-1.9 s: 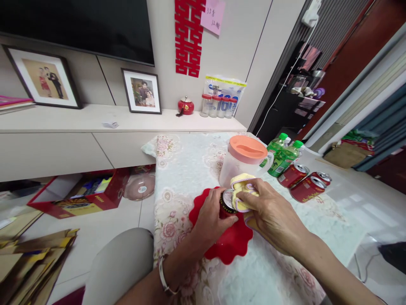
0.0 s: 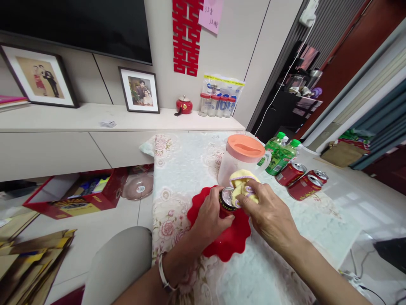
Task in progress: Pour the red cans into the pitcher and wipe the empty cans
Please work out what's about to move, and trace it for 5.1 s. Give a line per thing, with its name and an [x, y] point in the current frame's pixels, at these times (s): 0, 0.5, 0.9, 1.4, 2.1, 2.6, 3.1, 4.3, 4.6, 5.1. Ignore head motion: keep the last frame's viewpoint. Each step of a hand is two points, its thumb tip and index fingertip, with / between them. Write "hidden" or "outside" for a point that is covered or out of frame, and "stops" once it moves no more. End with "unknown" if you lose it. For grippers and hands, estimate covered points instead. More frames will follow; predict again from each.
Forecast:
open red drink can: [227, 204] [227, 204] [229, 206] [225, 204] [228, 205] [229, 206] [235, 208] [256, 210] [264, 221] [256, 218]
yellow cloth with purple trim: [246, 191] [245, 196] [249, 212] [240, 202] [247, 208] [262, 216] [262, 228] [286, 233] [283, 231] [267, 234]
left hand: [230, 216]/[227, 192] [231, 216]/[226, 192] [232, 216]/[228, 194] [233, 216]/[227, 195] [231, 217]/[229, 195] [233, 219]/[232, 195] [254, 228]/[243, 195] [270, 217]/[247, 189] [284, 233]/[256, 198] [274, 230]/[240, 195]
right hand: [253, 202]/[238, 197] [249, 200]/[234, 195] [248, 207]/[235, 205] [245, 215]/[230, 205] [248, 209]/[237, 205] [260, 199]/[253, 189] [262, 216]/[266, 195] [285, 230]/[296, 208] [291, 218]/[283, 200] [275, 214]/[260, 204]

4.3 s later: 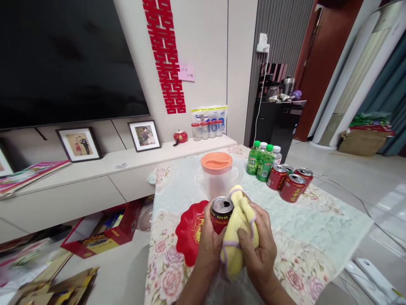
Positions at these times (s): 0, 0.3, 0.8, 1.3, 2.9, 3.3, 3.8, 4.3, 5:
open red drink can: [221, 214] [224, 222] [215, 220] [212, 217] [220, 222] [223, 225] [209, 217] [211, 219] [213, 222]
yellow cloth with purple trim: [239, 229] [243, 229] [232, 235] [225, 240] [235, 233] [241, 237] [228, 245] [235, 239] [236, 246]
left hand: [229, 218]/[217, 198] [234, 228]/[222, 204] [222, 226]/[208, 204] [216, 220]/[206, 204] [220, 224]/[217, 206] [225, 232]/[220, 209] [213, 219]/[207, 205] unknown
right hand: [241, 227]/[245, 205] [247, 216]/[244, 201] [236, 216]/[229, 209] [231, 243]/[229, 225] [240, 226]/[241, 208] [240, 210]/[234, 203] [229, 225]/[227, 209] [239, 228]/[237, 210] [232, 218]/[227, 209]

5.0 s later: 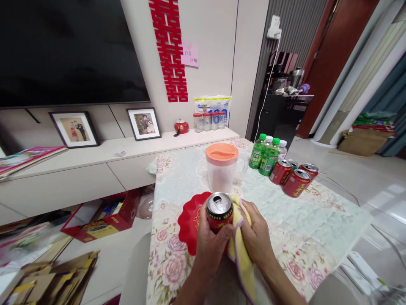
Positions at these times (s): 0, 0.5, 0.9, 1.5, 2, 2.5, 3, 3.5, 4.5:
open red drink can: [219, 213] [225, 212] [233, 219] [222, 213] [224, 213] [235, 222] [219, 211] [228, 216] [221, 212]
yellow cloth with purple trim: [241, 237] [243, 231] [253, 230] [245, 241] [239, 233] [256, 232] [242, 241] [246, 230] [238, 236]
left hand: [234, 220]/[216, 198] [231, 217]/[221, 200] [243, 231]/[228, 204] [231, 220]/[214, 197] [228, 212]/[222, 199] [246, 238]/[229, 204] [230, 217]/[215, 198] [245, 230]/[227, 199] [233, 219]/[216, 195]
right hand: [238, 210]/[232, 201] [248, 221]/[246, 204] [255, 208]/[251, 199] [241, 211]/[235, 201] [246, 221]/[243, 207] [251, 206]/[247, 198] [239, 212]/[234, 201] [250, 217]/[248, 202] [243, 218]/[239, 204]

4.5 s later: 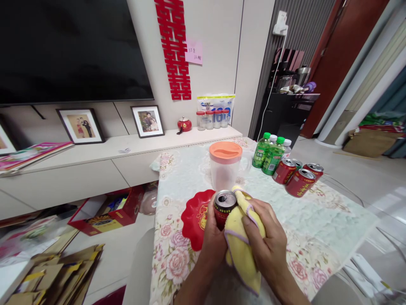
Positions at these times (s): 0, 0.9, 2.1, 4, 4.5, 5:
open red drink can: [225, 209] [227, 213] [231, 215] [229, 212] [235, 215] [220, 208]
yellow cloth with purple trim: [242, 234] [250, 236] [253, 233] [245, 230] [253, 231] [242, 239]
left hand: [237, 216]/[219, 193] [239, 223]/[226, 199] [241, 227]/[227, 198] [236, 215]/[227, 197] [241, 226]/[229, 199] [226, 210]/[218, 198]
right hand: [247, 216]/[243, 202] [246, 208]/[240, 198] [250, 206]/[245, 197] [251, 219]/[249, 205] [254, 206]/[249, 197] [242, 213]/[237, 202]

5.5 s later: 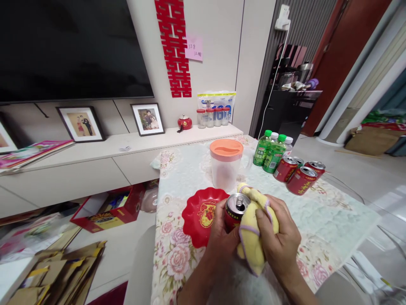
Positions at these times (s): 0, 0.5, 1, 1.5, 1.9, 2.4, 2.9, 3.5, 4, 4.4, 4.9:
open red drink can: [235, 212] [232, 212] [223, 206] [239, 214] [228, 208] [231, 208] [240, 218] [225, 206] [240, 217] [230, 209] [229, 209]
yellow cloth with purple trim: [254, 226] [252, 230] [243, 233] [259, 226] [249, 234] [249, 228] [261, 224] [242, 232] [261, 224] [250, 233] [247, 228]
left hand: [250, 225]/[235, 201] [241, 222]/[229, 196] [232, 210]/[219, 194] [246, 226]/[237, 197] [233, 215]/[225, 194] [243, 216]/[231, 198] [252, 238]/[236, 202] [235, 210]/[218, 191] [251, 234]/[237, 199] [239, 220]/[227, 196] [246, 219]/[230, 197]
right hand: [259, 211]/[258, 198] [250, 205]/[246, 195] [246, 215]/[241, 202] [261, 203]/[257, 196] [251, 208]/[245, 198] [254, 215]/[253, 202] [260, 204]/[256, 195] [246, 216]/[244, 202] [261, 202]/[259, 195] [249, 207]/[246, 197] [250, 217]/[251, 203]

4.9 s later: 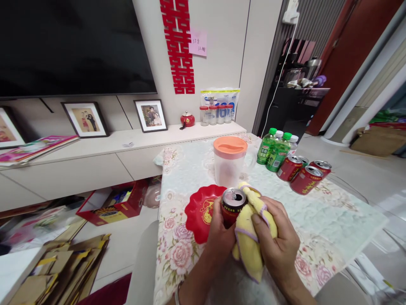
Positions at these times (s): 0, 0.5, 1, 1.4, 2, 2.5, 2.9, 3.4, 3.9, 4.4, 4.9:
open red drink can: [232, 207] [244, 215] [228, 204] [238, 211] [233, 206] [232, 206] [239, 212] [229, 207] [232, 206] [241, 210] [226, 202]
yellow cloth with purple trim: [251, 226] [264, 224] [248, 232] [256, 223] [252, 231] [248, 228] [257, 224] [248, 231] [248, 227] [259, 225] [245, 232]
left hand: [250, 217]/[233, 195] [254, 229]/[243, 197] [237, 211]/[225, 193] [253, 226]/[238, 200] [239, 215]/[228, 193] [245, 214]/[229, 195] [252, 226]/[238, 195] [240, 213]/[224, 193] [238, 210]/[229, 191] [245, 220]/[235, 194] [230, 207]/[224, 192]
right hand: [254, 215]/[255, 202] [263, 202]/[260, 194] [251, 209]/[247, 196] [261, 211]/[262, 199] [255, 206]/[250, 196] [253, 215]/[253, 202] [262, 208]/[260, 197] [250, 209]/[247, 197] [253, 216]/[252, 204] [262, 204]/[258, 195] [248, 209]/[245, 197]

